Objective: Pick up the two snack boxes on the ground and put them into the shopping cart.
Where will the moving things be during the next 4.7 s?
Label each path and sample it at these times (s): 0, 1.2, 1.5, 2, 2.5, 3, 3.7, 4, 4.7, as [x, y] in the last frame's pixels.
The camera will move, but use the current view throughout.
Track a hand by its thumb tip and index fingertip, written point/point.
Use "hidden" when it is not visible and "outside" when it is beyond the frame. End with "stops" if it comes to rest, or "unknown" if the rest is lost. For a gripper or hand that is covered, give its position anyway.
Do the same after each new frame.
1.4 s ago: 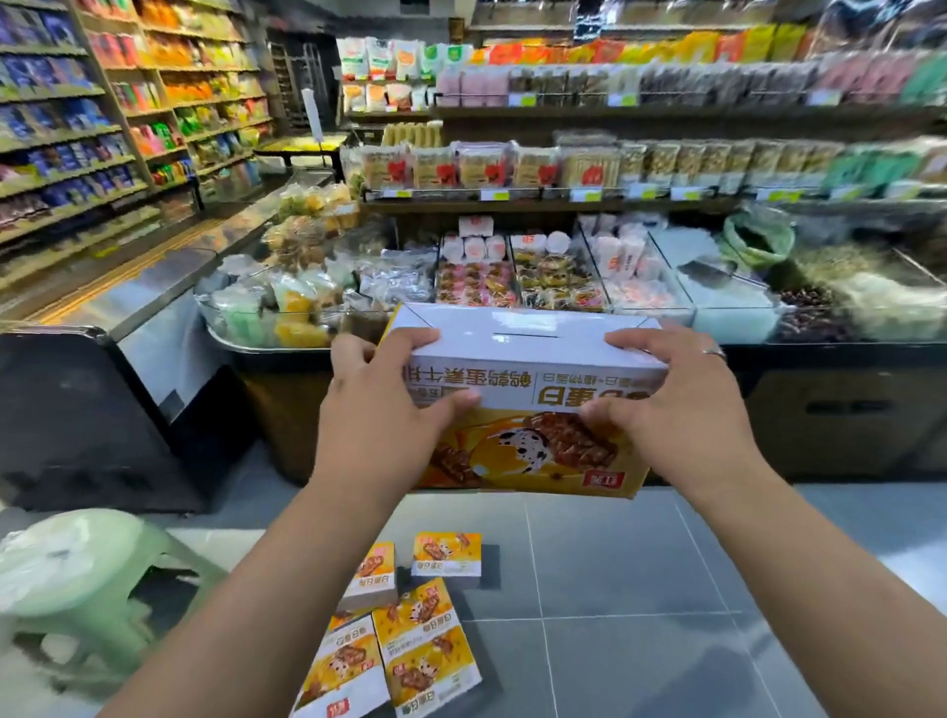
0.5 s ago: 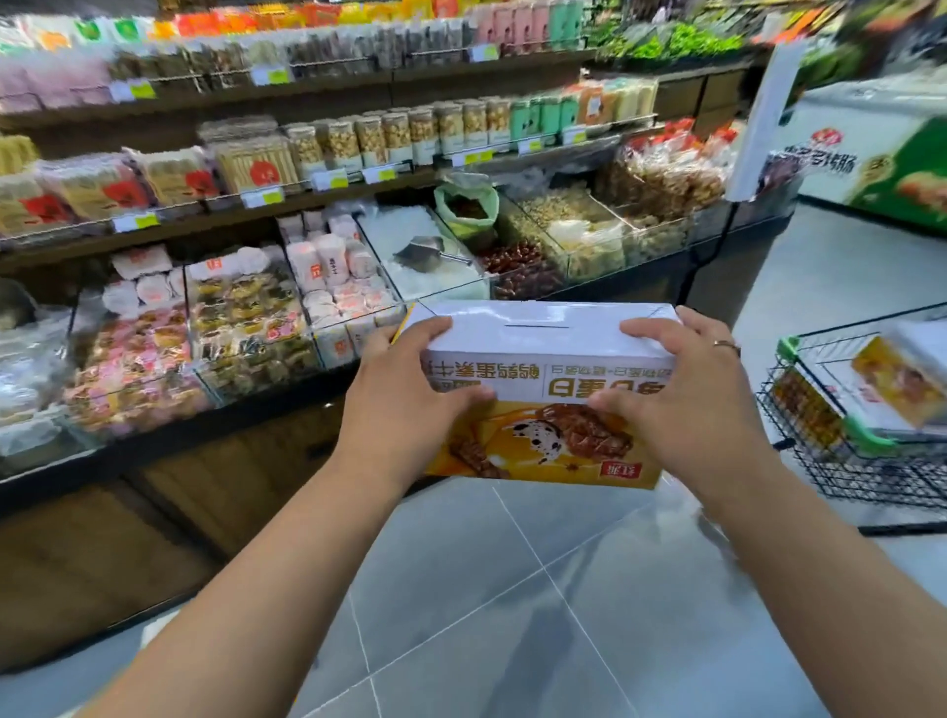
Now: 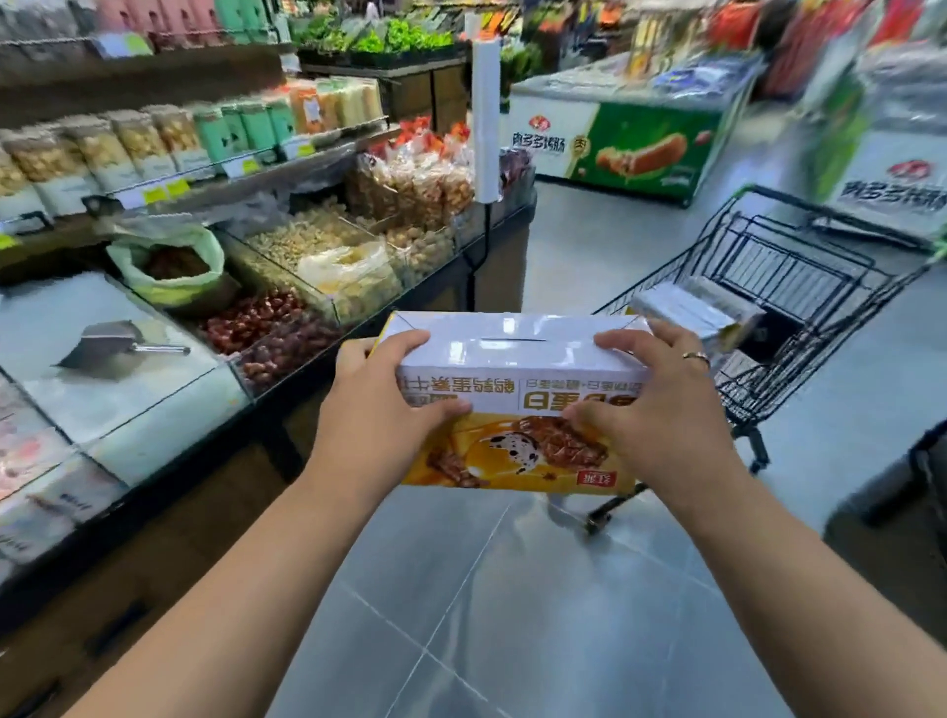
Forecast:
yellow and white snack box: [515, 400] [671, 260] [660, 260] [657, 287] [653, 314] [654, 312] [649, 302] [649, 302] hidden
left hand: [468, 397]/[427, 323] [649, 250]/[643, 223] [634, 254]/[636, 236] [633, 284]/[636, 274] [631, 305]/[635, 298] [649, 301]/[659, 289] [778, 283]/[824, 255] [879, 340]/outside unknown
right hand: [569, 408]/[590, 336] [689, 271]/[724, 239] [674, 276]/[702, 254] [665, 304]/[693, 290] [665, 334]/[686, 322] [664, 324]/[695, 315] [782, 309]/[860, 296] [874, 381]/outside unknown

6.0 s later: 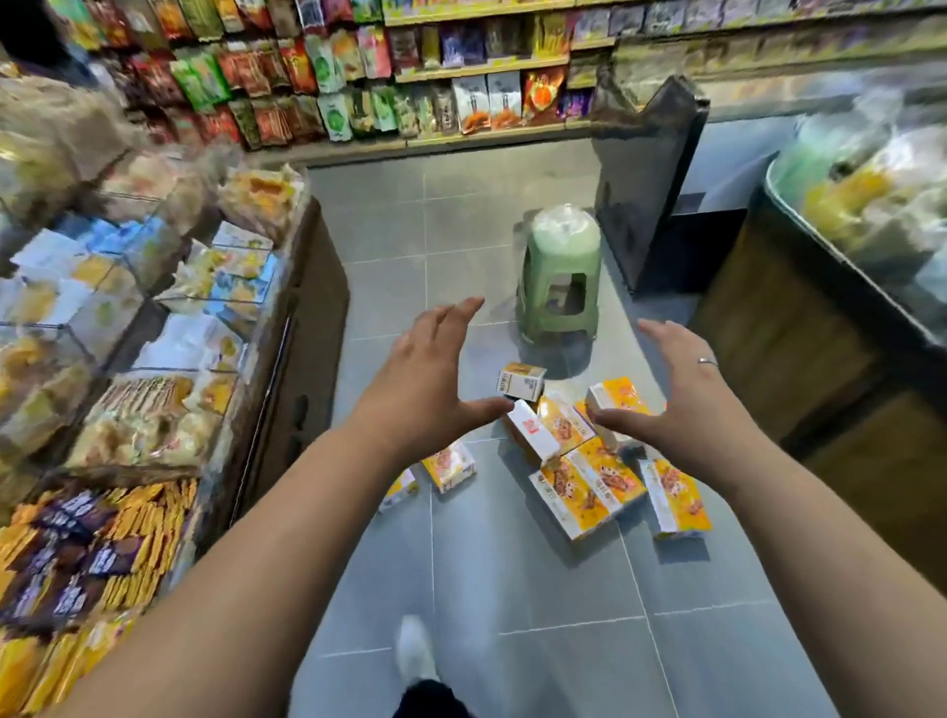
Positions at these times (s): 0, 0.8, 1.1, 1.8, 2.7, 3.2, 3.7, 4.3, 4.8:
yellow and white snack box: [570, 499] [570, 499] [570, 499] [569, 492] [584, 470] [635, 370] [711, 254] outside hidden
left hand: [513, 400]/[477, 290] [588, 340]/[589, 294] [583, 389]/[582, 361] [550, 484]/[552, 459] [559, 461]/[569, 426] [596, 360]/[609, 318] [658, 257]/[682, 179] outside unknown
right hand: [593, 413]/[636, 315] [626, 382]/[683, 366] [609, 421]/[661, 419] [567, 496]/[607, 498] [572, 477]/[618, 473] [612, 384]/[674, 369] [683, 280]/[788, 242] outside unknown

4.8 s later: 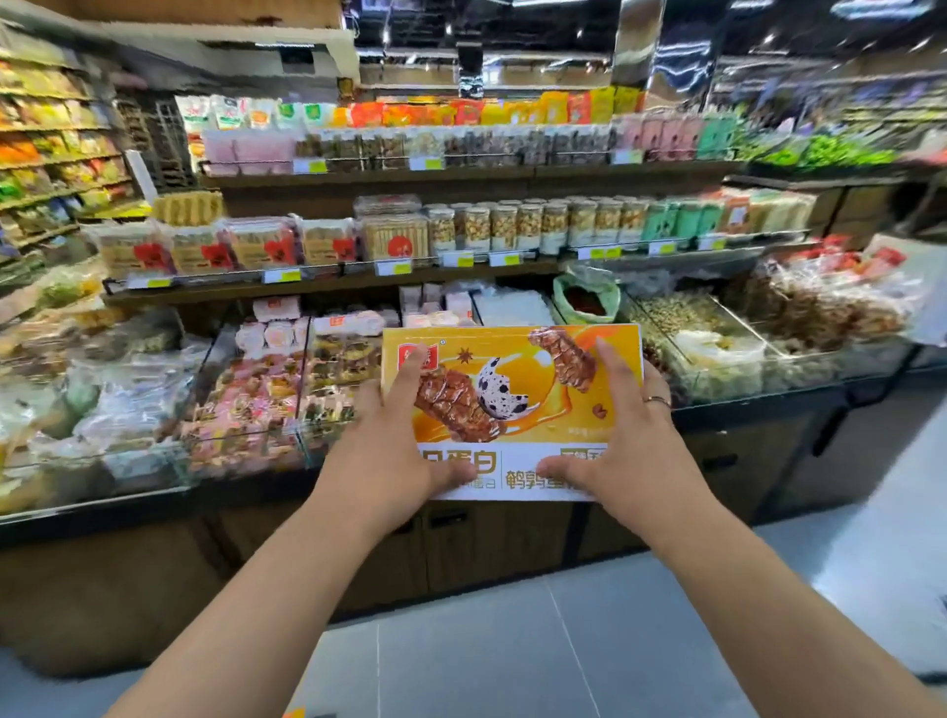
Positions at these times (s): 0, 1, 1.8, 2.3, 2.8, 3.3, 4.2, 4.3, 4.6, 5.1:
yellow and white snack box: [512, 410] [925, 446] outside outside outside outside outside outside outside hidden
left hand: [477, 461]/[415, 336] [884, 419]/[887, 333] outside outside outside outside outside outside outside unknown
right hand: [538, 465]/[595, 332] [942, 455]/outside outside outside outside outside outside outside outside unknown

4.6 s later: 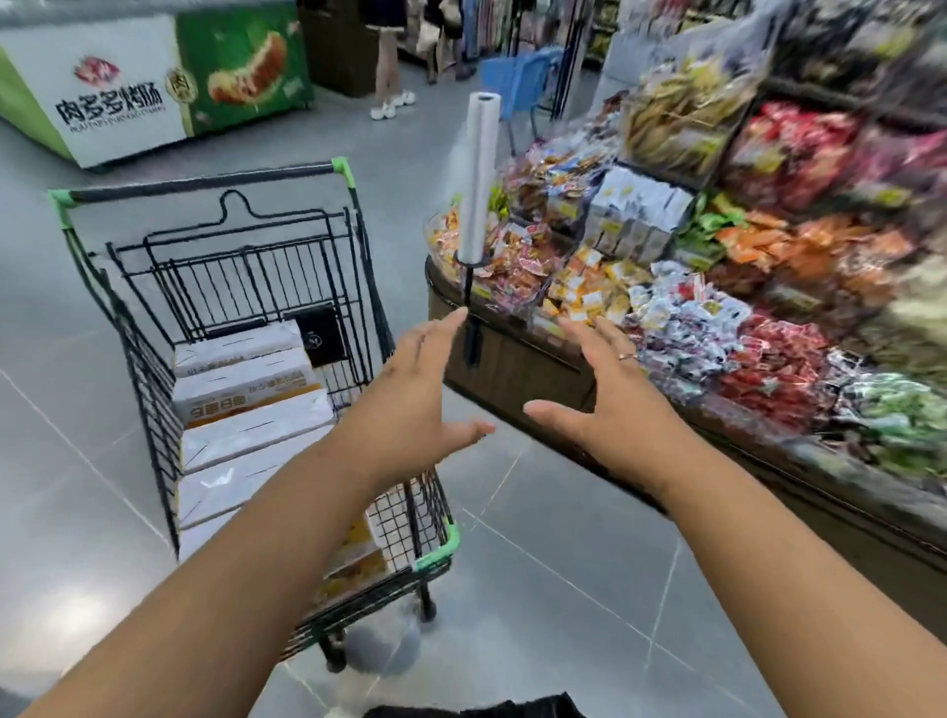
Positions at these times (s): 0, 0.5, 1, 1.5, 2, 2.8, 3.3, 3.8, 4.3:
left hand: [500, 419]/[468, 299] outside outside outside unknown
right hand: [526, 402]/[557, 309] outside outside unknown

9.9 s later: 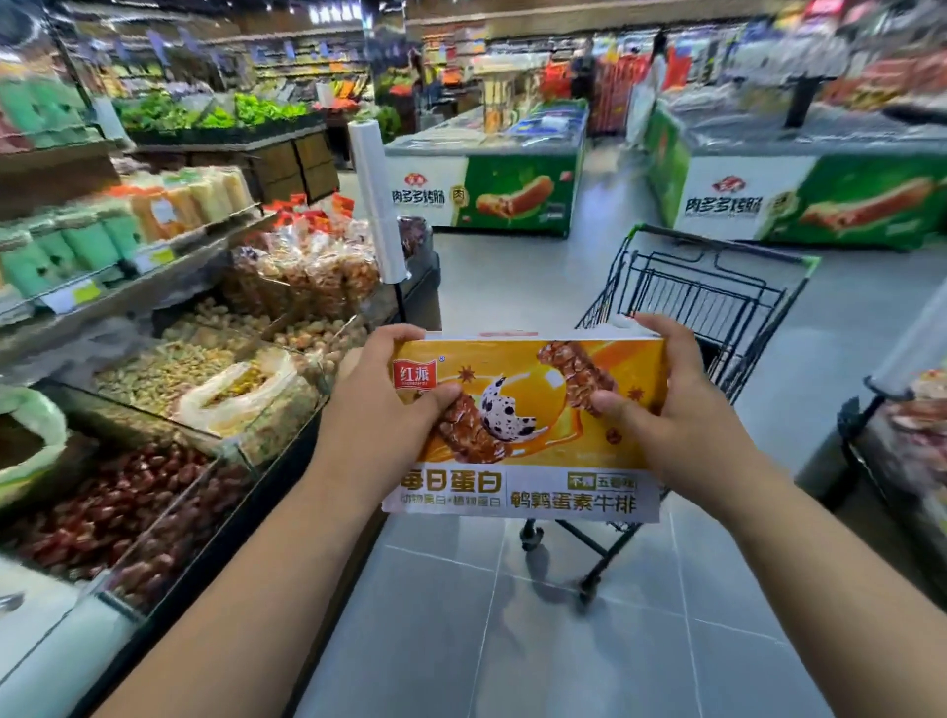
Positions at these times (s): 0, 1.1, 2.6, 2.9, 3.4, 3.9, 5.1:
yellow and white snack box: [524, 426] [620, 307] [661, 306] [660, 298] [654, 301] [654, 301] hidden
left hand: [458, 378]/[431, 329] [595, 260]/[586, 239] [629, 299]/[635, 284] [645, 295]/[653, 272] [699, 309]/[722, 275] [867, 390]/outside unknown
right hand: [593, 390]/[633, 316] [655, 273]/[681, 244] [670, 306]/[687, 288] [664, 305]/[685, 287] [716, 307]/[756, 293] [889, 382]/outside unknown

